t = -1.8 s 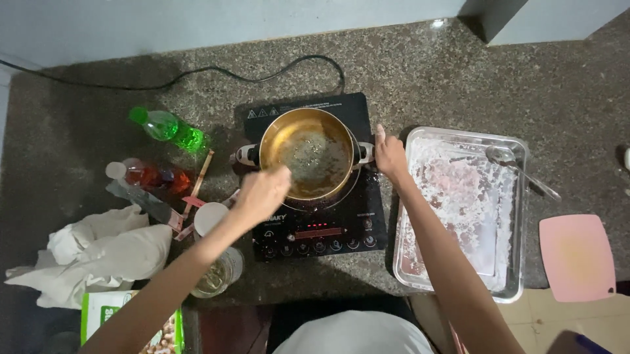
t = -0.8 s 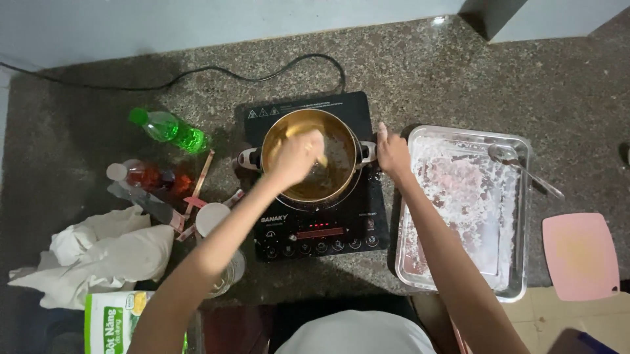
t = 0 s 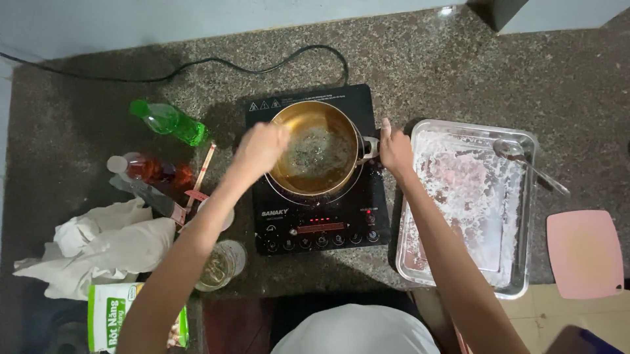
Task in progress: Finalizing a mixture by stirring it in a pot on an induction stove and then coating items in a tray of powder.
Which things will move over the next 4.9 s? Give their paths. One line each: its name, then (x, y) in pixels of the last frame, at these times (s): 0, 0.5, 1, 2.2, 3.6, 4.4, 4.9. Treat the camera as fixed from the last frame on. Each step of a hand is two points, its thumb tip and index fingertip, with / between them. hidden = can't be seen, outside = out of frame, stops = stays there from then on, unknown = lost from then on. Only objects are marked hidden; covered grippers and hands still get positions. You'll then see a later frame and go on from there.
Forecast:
pair of wooden chopsticks: (286, 127) (290, 122) (282, 123) (289, 125) hidden hidden (315, 146)
left hand: (294, 140)/(292, 154) (308, 139)/(304, 150) (309, 149)/(308, 155) (301, 140)/(291, 153) (336, 157)/(331, 165) (322, 173)/(316, 187) (314, 161)/(311, 170)

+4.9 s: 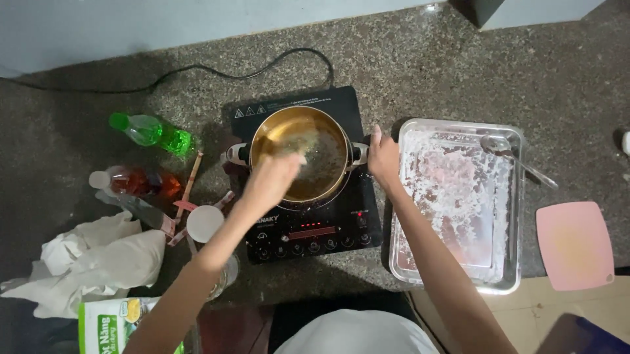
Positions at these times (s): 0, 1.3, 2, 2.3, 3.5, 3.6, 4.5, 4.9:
pair of wooden chopsticks: (300, 152) (284, 156) (264, 183) (278, 182) (278, 202) (279, 205) (247, 242) (249, 245)
left hand: (299, 168)/(297, 178) (286, 167)/(286, 169) (262, 190)/(265, 189) (270, 197)/(275, 188) (286, 236)/(284, 228) (284, 240)/(282, 232) (293, 263)/(269, 254) (290, 272)/(272, 257)
right hand: (375, 129)/(370, 150) (376, 126)/(370, 152) (459, 144)/(403, 127) (466, 156)/(413, 125) (507, 165)/(449, 145) (511, 165)/(453, 145) (565, 199)/(501, 182) (567, 223)/(509, 207)

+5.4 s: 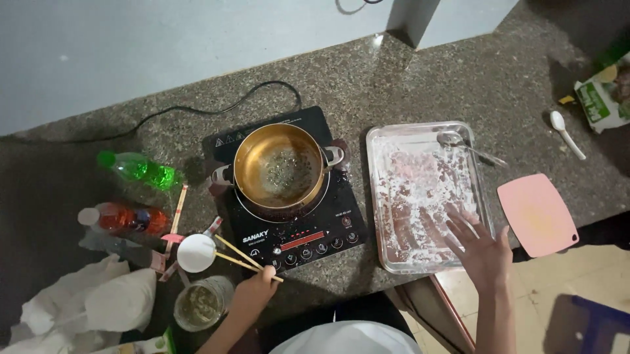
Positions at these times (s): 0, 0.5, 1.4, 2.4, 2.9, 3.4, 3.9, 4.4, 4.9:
pink powder-coated dough: (415, 166) (415, 166) (415, 166) (415, 166) (415, 166) (400, 159) (402, 158) (401, 158) (418, 168)
left hand: (274, 282)/(268, 279) (288, 277)/(280, 283) (270, 273)/(269, 260) (256, 264)/(256, 268) (327, 250)/(329, 247) (376, 165)/(373, 159) (398, 153)/(387, 154) (386, 153)/(384, 157) (385, 155)/(377, 154)
right hand: (506, 223)/(462, 213) (504, 237)/(460, 224) (496, 239)/(457, 228) (488, 251)/(450, 240) (479, 240)/(456, 237) (421, 181)/(423, 169) (400, 162)/(403, 159) (398, 159)/(402, 161) (395, 162)/(393, 161)

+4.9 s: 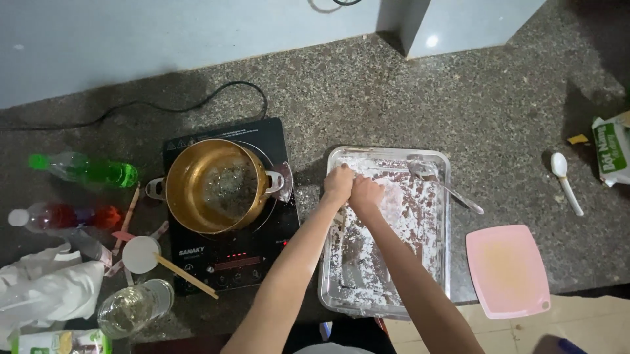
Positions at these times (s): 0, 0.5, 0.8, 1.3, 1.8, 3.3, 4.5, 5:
pink powder-coated dough: (382, 198) (382, 191) (382, 190) (383, 191) (369, 192) (379, 193) (400, 194) (397, 198)
left hand: (351, 176)/(344, 174) (354, 170)/(348, 174) (355, 169)/(346, 172) (356, 171)/(346, 174) (347, 178)/(343, 165) (364, 189)/(353, 194) (401, 195)/(400, 183) (400, 199)/(403, 187)
right hand: (356, 189)/(357, 186) (355, 190)/(358, 191) (353, 192)/(357, 190) (352, 193)/(356, 192) (369, 190)/(377, 184) (393, 196)/(398, 196) (392, 210)/(402, 189) (393, 208)/(398, 197)

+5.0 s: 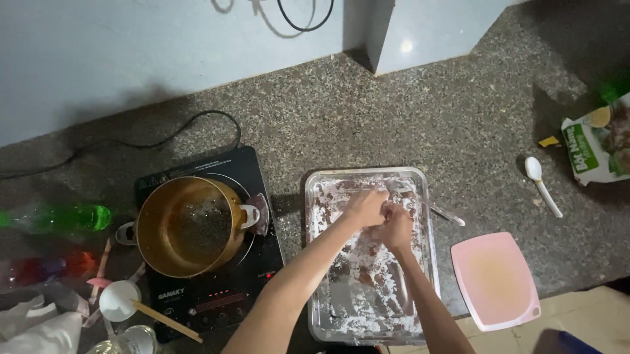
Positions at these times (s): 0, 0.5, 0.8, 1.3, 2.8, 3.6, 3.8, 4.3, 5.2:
pink powder-coated dough: (380, 216) (377, 215) (377, 211) (369, 214) (353, 222) (361, 219) (361, 219) (363, 214) (363, 222)
left hand: (382, 219)/(384, 205) (375, 209)/(384, 205) (370, 205)/(383, 199) (369, 200)/(381, 200) (318, 265)/(323, 253) (253, 316)/(261, 295) (257, 317)/(263, 294) (264, 315)/(263, 290) (351, 249)/(349, 212)
right hand: (377, 226)/(381, 215) (373, 232)/(382, 215) (374, 228)/(382, 210) (359, 226)/(382, 210) (350, 230)/(382, 205) (364, 222)/(384, 209) (366, 223)/(384, 209) (372, 222)/(384, 209) (371, 238)/(382, 210)

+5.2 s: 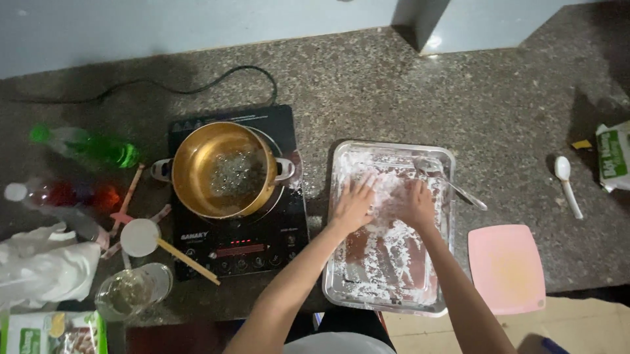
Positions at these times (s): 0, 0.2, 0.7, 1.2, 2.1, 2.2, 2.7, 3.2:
left hand: (375, 219)/(380, 183) (377, 211)/(371, 174) (370, 202)/(374, 181) (378, 205)/(374, 178) (380, 199)/(372, 174) (378, 198)/(371, 173) (373, 192)/(366, 179) (369, 191)/(366, 178)
right hand: (393, 213)/(409, 187) (389, 213)/(408, 185) (388, 214)/(406, 188) (396, 209)/(407, 188) (400, 211)/(410, 186) (399, 211)/(410, 187) (382, 205)/(409, 186) (389, 203)/(406, 187)

